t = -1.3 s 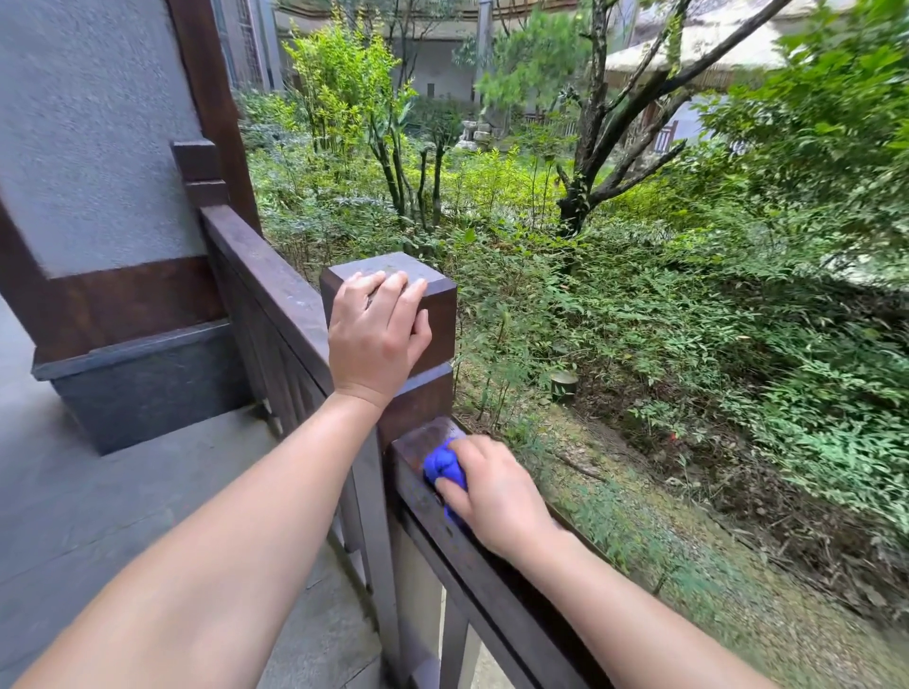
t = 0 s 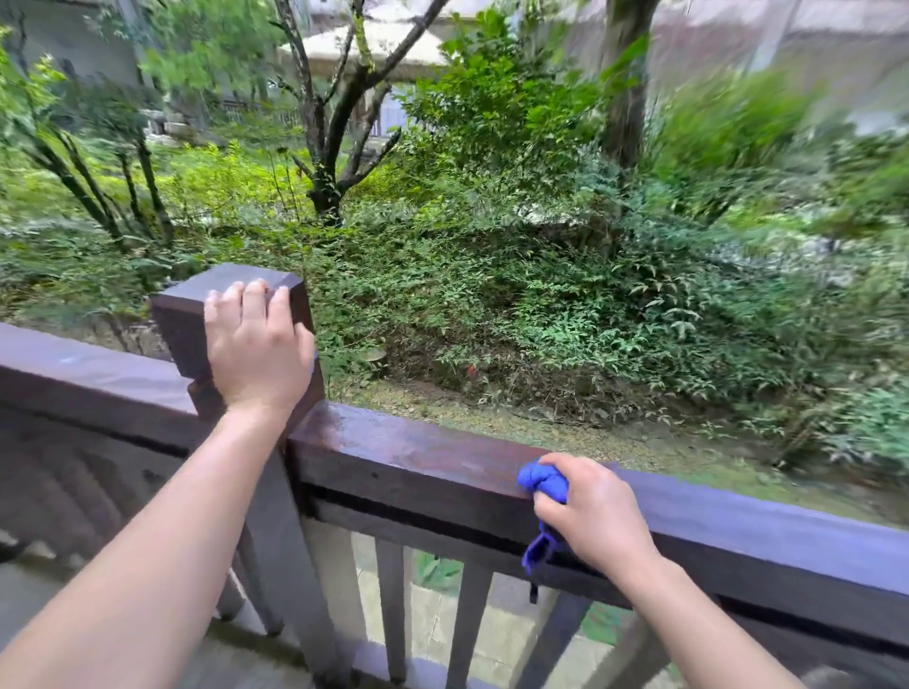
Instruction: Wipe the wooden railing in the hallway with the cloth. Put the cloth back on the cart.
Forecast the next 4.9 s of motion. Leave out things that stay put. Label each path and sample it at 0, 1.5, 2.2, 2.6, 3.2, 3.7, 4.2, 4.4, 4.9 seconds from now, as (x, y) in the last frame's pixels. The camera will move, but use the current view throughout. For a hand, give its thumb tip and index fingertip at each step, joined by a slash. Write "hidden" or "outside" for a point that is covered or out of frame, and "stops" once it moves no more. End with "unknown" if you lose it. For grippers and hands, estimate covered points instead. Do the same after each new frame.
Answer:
blue cloth: (543, 494) outside hidden hidden hidden hidden hidden hidden hidden
left hand: (292, 323)/(275, 293) outside unknown
right hand: (543, 501)/(536, 475) outside unknown

